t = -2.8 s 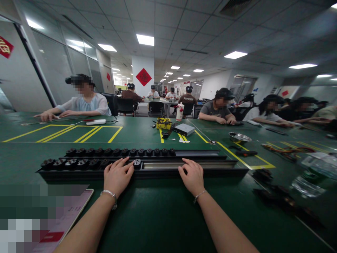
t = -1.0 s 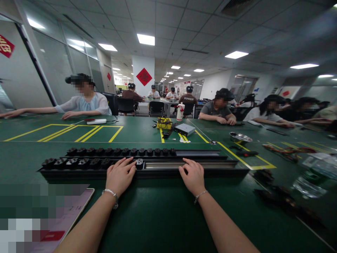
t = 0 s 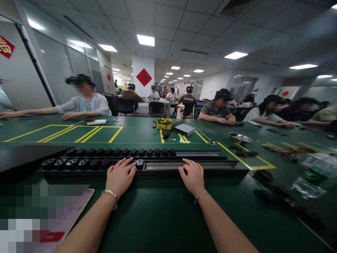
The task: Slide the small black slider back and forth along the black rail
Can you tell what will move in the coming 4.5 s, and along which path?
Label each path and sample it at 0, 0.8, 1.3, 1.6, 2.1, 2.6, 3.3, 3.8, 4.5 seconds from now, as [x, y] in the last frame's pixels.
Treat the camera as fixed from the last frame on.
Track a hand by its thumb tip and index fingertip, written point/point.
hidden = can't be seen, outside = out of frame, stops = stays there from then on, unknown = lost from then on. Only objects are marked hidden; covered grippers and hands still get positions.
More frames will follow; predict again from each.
left hand: [134, 167]/[137, 163] [135, 167]/[139, 164] [136, 167]/[139, 164] [136, 168]/[140, 163] [137, 168]/[140, 163] [138, 168]/[141, 163] [139, 168]/[142, 163] stops

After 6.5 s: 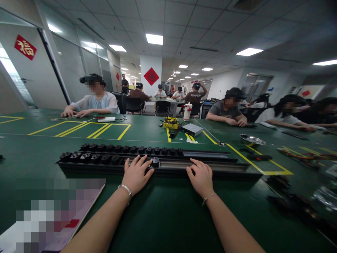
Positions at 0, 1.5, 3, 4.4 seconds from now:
right hand: [188, 168]/[189, 173] [188, 167]/[188, 172] [189, 169]/[191, 176] [167, 181]/[162, 169]

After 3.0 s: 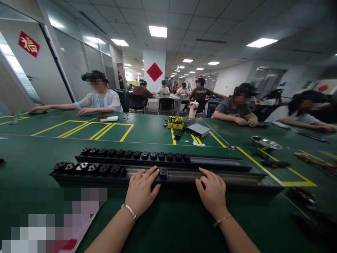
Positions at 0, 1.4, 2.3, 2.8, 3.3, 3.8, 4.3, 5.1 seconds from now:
right hand: [197, 179]/[199, 187] [173, 192]/[168, 178] [174, 193]/[170, 179] [174, 192]/[170, 179] stops

